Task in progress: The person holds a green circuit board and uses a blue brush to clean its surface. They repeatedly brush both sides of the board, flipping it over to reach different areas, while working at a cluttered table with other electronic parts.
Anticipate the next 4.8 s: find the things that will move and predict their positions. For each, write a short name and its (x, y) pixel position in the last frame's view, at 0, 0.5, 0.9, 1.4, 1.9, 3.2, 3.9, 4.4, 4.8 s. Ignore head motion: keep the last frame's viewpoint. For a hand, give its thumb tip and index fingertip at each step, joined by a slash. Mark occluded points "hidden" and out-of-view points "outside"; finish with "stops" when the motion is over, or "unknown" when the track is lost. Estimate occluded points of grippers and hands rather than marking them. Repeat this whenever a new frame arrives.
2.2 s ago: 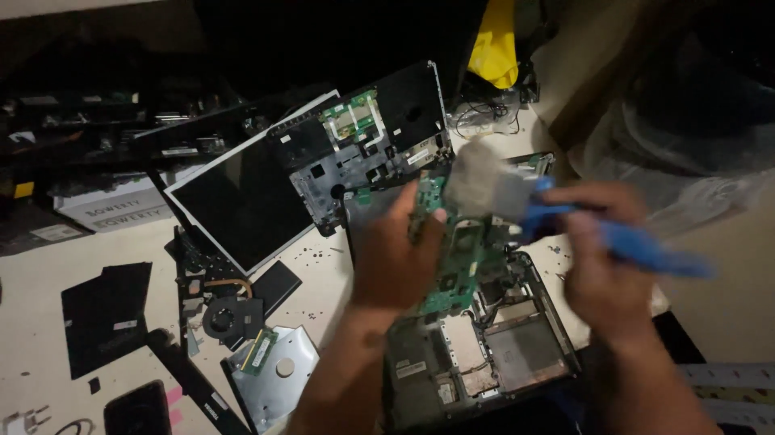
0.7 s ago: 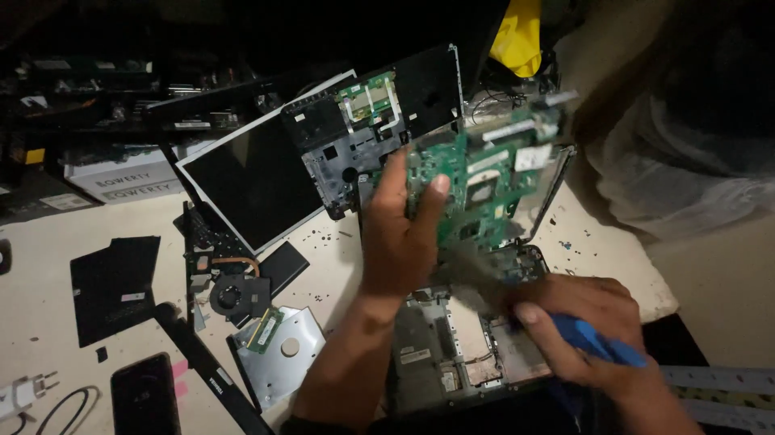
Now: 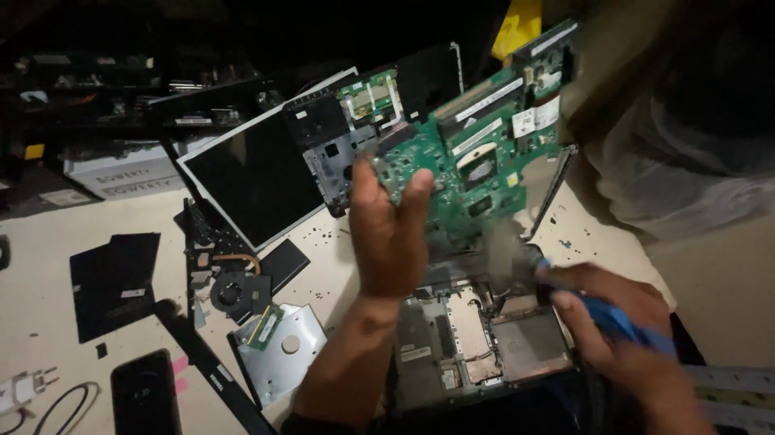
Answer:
green laptop motherboard: (470, 163) (478, 167) (469, 160) (489, 198) (464, 281) (485, 294) (489, 300) (451, 294) (481, 289)
blue-handled paintbrush: (563, 290) (616, 297) (622, 310) (594, 308) (581, 290) (666, 293) (605, 269) (685, 266) (579, 304)
left hand: (421, 171)/(408, 163) (435, 175)/(369, 148) (424, 168)/(347, 150) (442, 197)/(394, 163) (428, 265)/(369, 265) (473, 366)/(444, 404) (481, 367)/(451, 410) (451, 366)/(427, 409) (473, 374)/(440, 406)
right hand: (558, 293)/(543, 280) (645, 296)/(608, 280) (657, 310)/(614, 294) (621, 312)/(581, 288) (582, 297)/(590, 263) (718, 312)/(670, 272) (605, 284)/(579, 252) (692, 255)/(646, 248) (552, 299)/(554, 321)

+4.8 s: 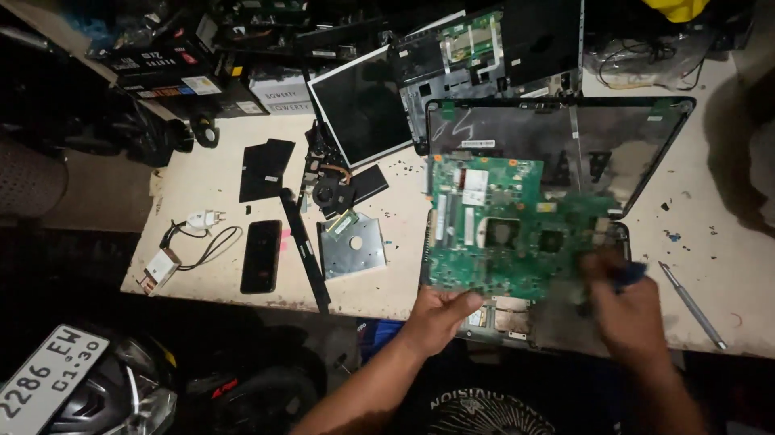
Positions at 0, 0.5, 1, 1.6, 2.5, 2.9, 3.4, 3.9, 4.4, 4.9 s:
green laptop motherboard: (511, 230) (511, 243) (512, 256) (514, 257) (519, 265) (475, 210) (515, 215) (495, 220) (464, 219) (477, 217)
blue-handled paintbrush: (618, 273) (622, 278) (629, 289) (636, 292) (654, 293) (655, 285) (495, 305) (581, 243) (686, 237) (599, 253)
left hand: (477, 299)/(441, 314) (433, 224)/(432, 210) (436, 228)/(430, 207) (443, 235)/(434, 208) (446, 252)/(445, 228) (408, 229)/(397, 207) (443, 240)/(430, 218) (427, 244)/(413, 226) (397, 249)/(373, 227) (413, 246)/(393, 227)
right hand: (586, 259)/(584, 283) (591, 261)/(589, 287) (595, 274)/(607, 305) (599, 275)/(594, 289) (615, 272)/(625, 298) (681, 320)/(652, 247) (466, 337)/(466, 299) (572, 211)/(568, 243) (673, 218)/(681, 193) (582, 253)/(572, 221)

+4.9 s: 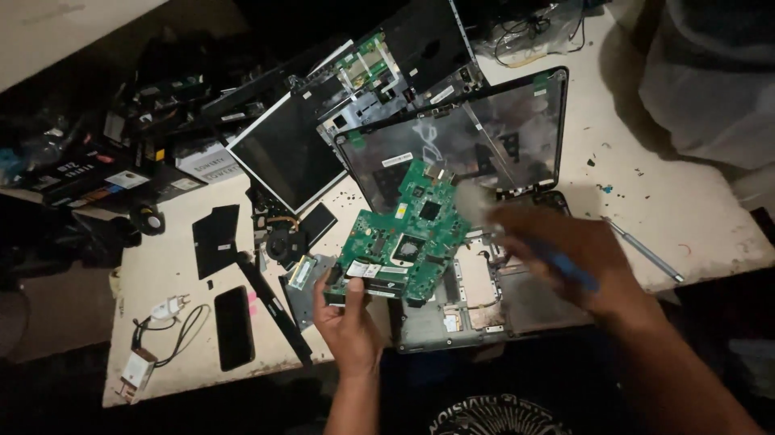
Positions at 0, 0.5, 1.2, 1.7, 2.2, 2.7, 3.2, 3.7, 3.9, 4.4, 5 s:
green laptop motherboard: (409, 232) (420, 240) (410, 237) (423, 231) (396, 206) (405, 198) (454, 201) (470, 211) (461, 213) (451, 220) (393, 190)
blue-handled paintbrush: (521, 236) (556, 239) (554, 208) (529, 243) (480, 290) (520, 255) (546, 295) (584, 263) (575, 265) (561, 264) (465, 325)
left hand: (354, 280)/(334, 266) (364, 280)/(351, 264) (351, 281)/(339, 268) (367, 275)/(355, 258) (341, 266)/(328, 249) (363, 254)/(355, 245) (386, 270)/(375, 250) (412, 290)/(415, 256) (407, 290)/(415, 249) (413, 290)/(423, 275) (399, 271)/(397, 277)
right hand: (505, 240)/(490, 212) (543, 244)/(539, 212) (537, 207)/(529, 188) (515, 241)/(494, 240) (466, 304)/(454, 297) (515, 268)/(500, 258) (511, 273)/(510, 268) (542, 250)/(548, 252) (533, 251)/(531, 252) (526, 256)/(519, 251) (459, 340)/(434, 332)

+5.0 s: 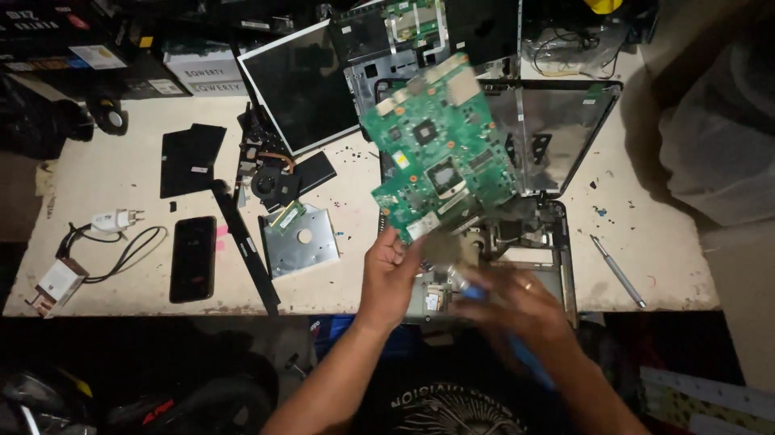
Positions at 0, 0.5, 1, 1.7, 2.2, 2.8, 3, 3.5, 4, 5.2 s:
green laptop motherboard: (441, 155) (430, 163) (418, 160) (414, 170) (420, 182) (434, 194) (432, 187) (473, 219) (465, 209) (495, 246)
blue-handled paintbrush: (487, 304) (495, 295) (551, 276) (536, 289) (523, 264) (555, 262) (556, 272) (572, 236) (647, 214) (588, 274)
left hand: (424, 239)/(418, 244) (423, 248)/(400, 260) (415, 247)/(390, 258) (417, 252)/(399, 220) (414, 265)/(403, 240) (423, 270)/(418, 252) (422, 267)/(416, 245) (437, 287)/(405, 292) (433, 279)/(403, 286) (375, 254)/(419, 247)
right hand: (474, 318)/(456, 305) (491, 305)/(470, 301) (542, 284)/(541, 303) (505, 279)/(514, 267) (546, 265)/(555, 283) (542, 269)/(533, 251) (545, 272)/(525, 262) (558, 256)/(546, 231) (624, 207)/(622, 197) (555, 262)/(553, 253)

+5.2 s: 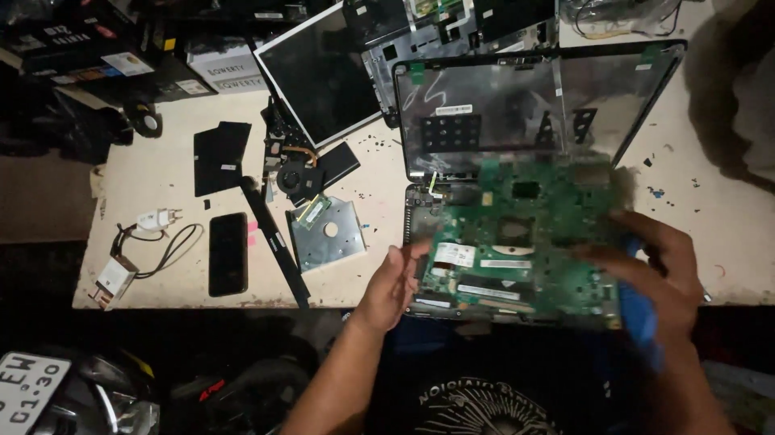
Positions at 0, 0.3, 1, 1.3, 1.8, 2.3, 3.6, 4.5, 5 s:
green laptop motherboard: (523, 239) (558, 245) (523, 245) (535, 207) (472, 158) (458, 153) (498, 186) (524, 208) (498, 193)
blue-handled paintbrush: (632, 272) (693, 280) (609, 234) (639, 223) (588, 267) (610, 277) (526, 275) (572, 267) (731, 211)
left hand: (393, 250)/(442, 241) (437, 336)/(427, 248) (475, 287)/(482, 254) (470, 283)/(460, 251) (444, 251)/(423, 224) (433, 250)/(413, 230) (455, 273)/(443, 270) (459, 281)/(451, 253) (438, 273)/(423, 249)
right hand: (592, 258)/(590, 247) (654, 255)/(629, 233) (582, 253)/(565, 212) (597, 217)/(634, 167) (575, 257)/(570, 250) (594, 266)/(583, 255) (512, 274)/(509, 264) (545, 285)/(534, 241) (702, 209)/(688, 182)

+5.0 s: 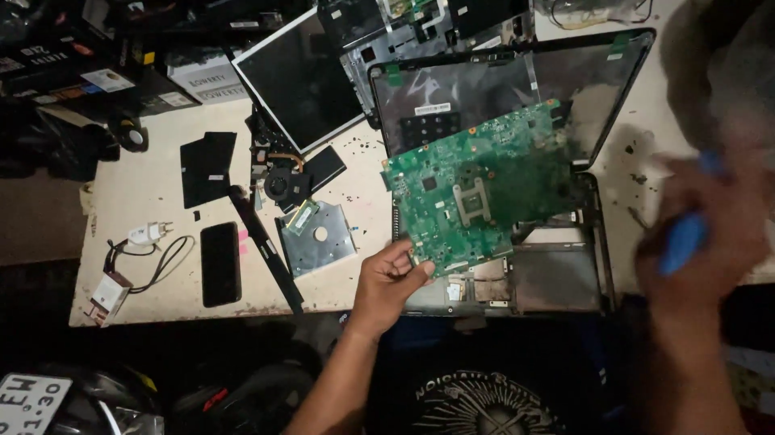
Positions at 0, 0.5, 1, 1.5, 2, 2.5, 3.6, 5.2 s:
green laptop motherboard: (482, 187) (496, 211) (502, 222) (507, 227) (482, 216) (486, 223) (500, 245) (487, 286)
blue-handled paintbrush: (702, 193) (649, 212) (624, 204) (645, 209) (604, 252) (622, 269) (640, 253) (602, 257)
left hand: (426, 270)/(412, 247) (431, 279)/(393, 282) (430, 284)/(429, 260) (425, 283)/(425, 253) (394, 265)/(399, 235) (360, 232)/(417, 236) (428, 253)/(426, 232) (446, 245)/(410, 270)
right hand: (675, 193)/(661, 167) (616, 183)/(595, 184) (562, 187)/(590, 216) (596, 180)/(600, 216) (590, 254)/(574, 197) (605, 259)/(575, 229) (578, 239)/(611, 262) (639, 273)/(597, 222)

